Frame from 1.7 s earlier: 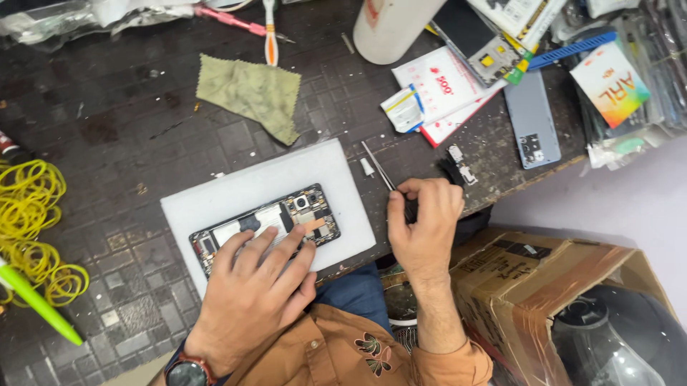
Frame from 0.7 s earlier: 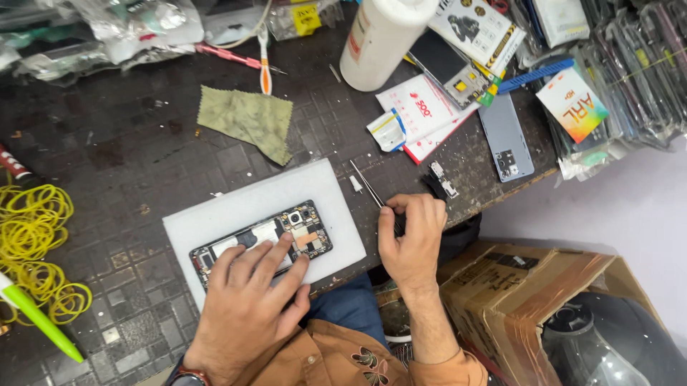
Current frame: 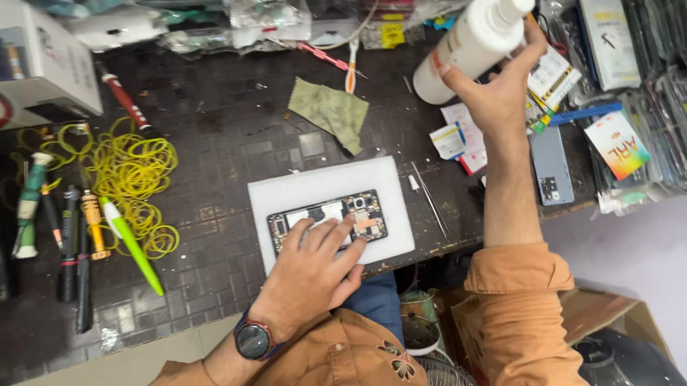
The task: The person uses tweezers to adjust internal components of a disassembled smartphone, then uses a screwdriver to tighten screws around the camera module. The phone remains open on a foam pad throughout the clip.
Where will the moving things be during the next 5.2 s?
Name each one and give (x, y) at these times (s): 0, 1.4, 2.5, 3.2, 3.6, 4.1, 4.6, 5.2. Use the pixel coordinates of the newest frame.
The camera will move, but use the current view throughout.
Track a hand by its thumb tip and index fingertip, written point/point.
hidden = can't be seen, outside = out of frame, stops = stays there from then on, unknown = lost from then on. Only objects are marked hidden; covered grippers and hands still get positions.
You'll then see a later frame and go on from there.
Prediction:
white plastic bottle: (470, 48) (207, 94) stops
white and red flat packets: (464, 134) (464, 134) (483, 131) (515, 92) (530, 90) (465, 97) stops
black motherboard cover: hidden hidden hidden (506, 108) (506, 108) hidden hidden (521, 127)
right hand: (448, 73)/(515, 24) (372, 182)/(407, 125) (470, 182)/(502, 141) (553, 99)/(545, 97) (561, 76)/(554, 80) (506, 119)/(542, 113) (533, 142)/(538, 134) (504, 128)/(534, 123)

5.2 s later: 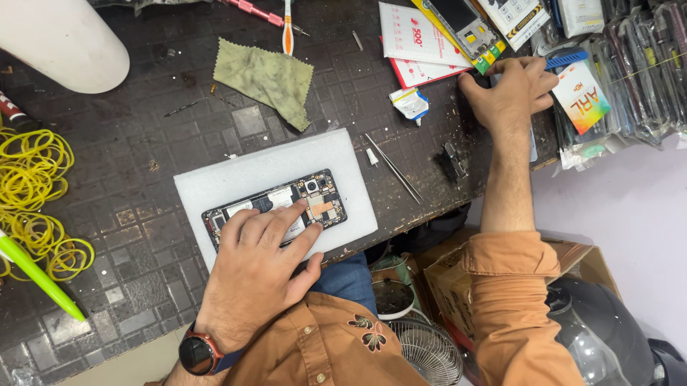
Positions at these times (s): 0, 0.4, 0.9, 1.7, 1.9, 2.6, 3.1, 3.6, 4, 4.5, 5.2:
black motherboard cover: (479, 81) (473, 85) (467, 132) (351, 301) (349, 287) (308, 205) (306, 206) (313, 203) (320, 201) (319, 194) (319, 194)
left hand: (317, 257)/(313, 227) (316, 256)/(312, 227) (316, 257)/(313, 230) (320, 298)/(335, 281) (323, 296)/(323, 277) (280, 224)/(273, 220) (276, 223)/(268, 221) (289, 228)/(287, 204) (307, 239)/(311, 203) (300, 239)/(322, 201) (299, 239)/(323, 203)
right hand: (461, 83)/(492, 76) (481, 104)/(505, 98) (494, 152)/(494, 125) (377, 279)/(360, 265) (373, 260)/(358, 252) (321, 179)/(314, 167) (316, 221)/(314, 180) (316, 220)/(315, 178) (317, 220)/(317, 180) (346, 206)/(348, 187) (355, 198)/(352, 186)

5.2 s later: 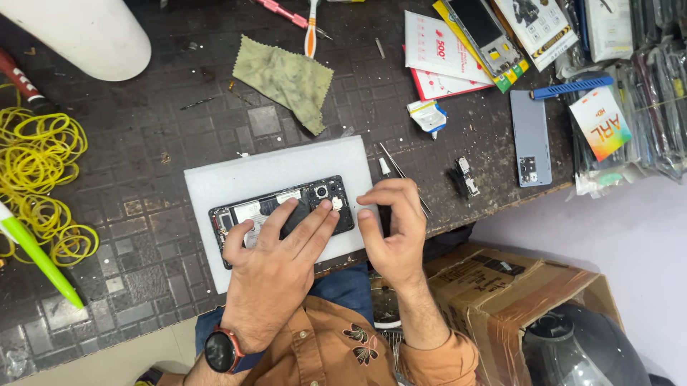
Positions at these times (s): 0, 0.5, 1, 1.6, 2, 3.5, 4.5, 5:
pink precision screwdriver: (288, 14) (278, 8) (417, 58) (580, 117) (545, 105) (385, 161) (382, 171) (331, 175)
left hand: (304, 246)/(332, 213) (304, 248)/(334, 213) (307, 248)/(335, 210) (306, 247)/(332, 214) (312, 245)/(332, 214) (313, 247)/(334, 213) (315, 238)/(333, 211) (314, 241)/(331, 210)
right hand: (364, 210)/(363, 199) (296, 28)/(300, 15) outside (557, 108)/(632, 108) (522, 116)/(591, 97) (364, 172)/(411, 132) (360, 178)/(414, 145) (336, 173)/(332, 152)

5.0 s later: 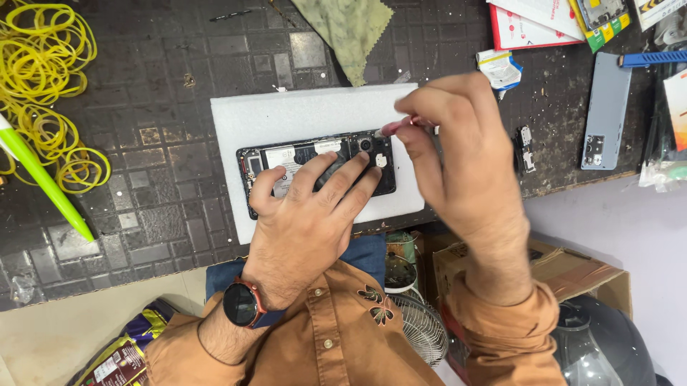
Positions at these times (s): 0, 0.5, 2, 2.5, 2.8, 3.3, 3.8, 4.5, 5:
pink precision screwdriver: (399, 125) (421, 118) (412, 117) (401, 124) (394, 134) (577, 137) (632, 123) (645, 122) (441, 116)
right hand: (394, 123)/(405, 95) (405, 134)/(452, 116) (401, 130)/(441, 105) (387, 128)/(407, 91) (385, 140)/(408, 112) (534, 128)/(655, 132) (607, 113)/outside (611, 104)/outside (410, 126)/(479, 84)

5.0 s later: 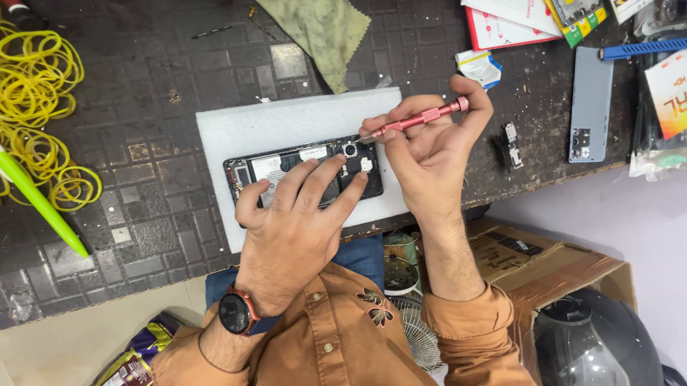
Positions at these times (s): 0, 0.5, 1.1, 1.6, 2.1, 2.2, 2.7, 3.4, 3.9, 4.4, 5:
pink precision screwdriver: (419, 118) (407, 119) (405, 125) (359, 141) (364, 145) (356, 141) (358, 140) (361, 140) (363, 136) (347, 144) (364, 140)
right hand: (390, 130)/(451, 86) (377, 132)/(433, 86) (374, 135)/(442, 87) (356, 150)/(360, 115) (363, 153)/(380, 123) (361, 150)/(390, 123) (352, 146)/(396, 121) (369, 148)/(401, 118) (366, 149)/(400, 117) (355, 145)/(377, 118) (351, 147)/(372, 117)

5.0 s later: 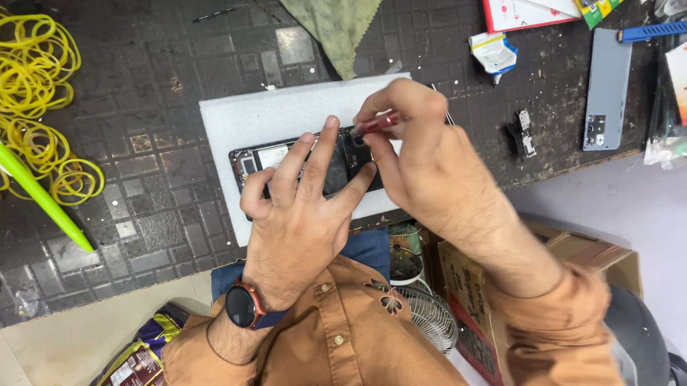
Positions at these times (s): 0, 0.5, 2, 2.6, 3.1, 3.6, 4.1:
pink precision screwdriver: (380, 122) (657, 79) (437, 137) (419, 138) (419, 153) hidden hidden
left hand: (348, 188)/(369, 166) (350, 191)/(368, 169) (345, 193)/(360, 173) (346, 190)/(357, 174) (346, 190)/(355, 175) (346, 193)/(352, 182) (346, 194)/(352, 184)
right hand: (365, 130)/(390, 97) (601, 83)/outside (415, 144)/(490, 95) (396, 148)/(459, 103) (388, 162)/(456, 125) (370, 174)/(368, 156) (378, 179)/(417, 153)

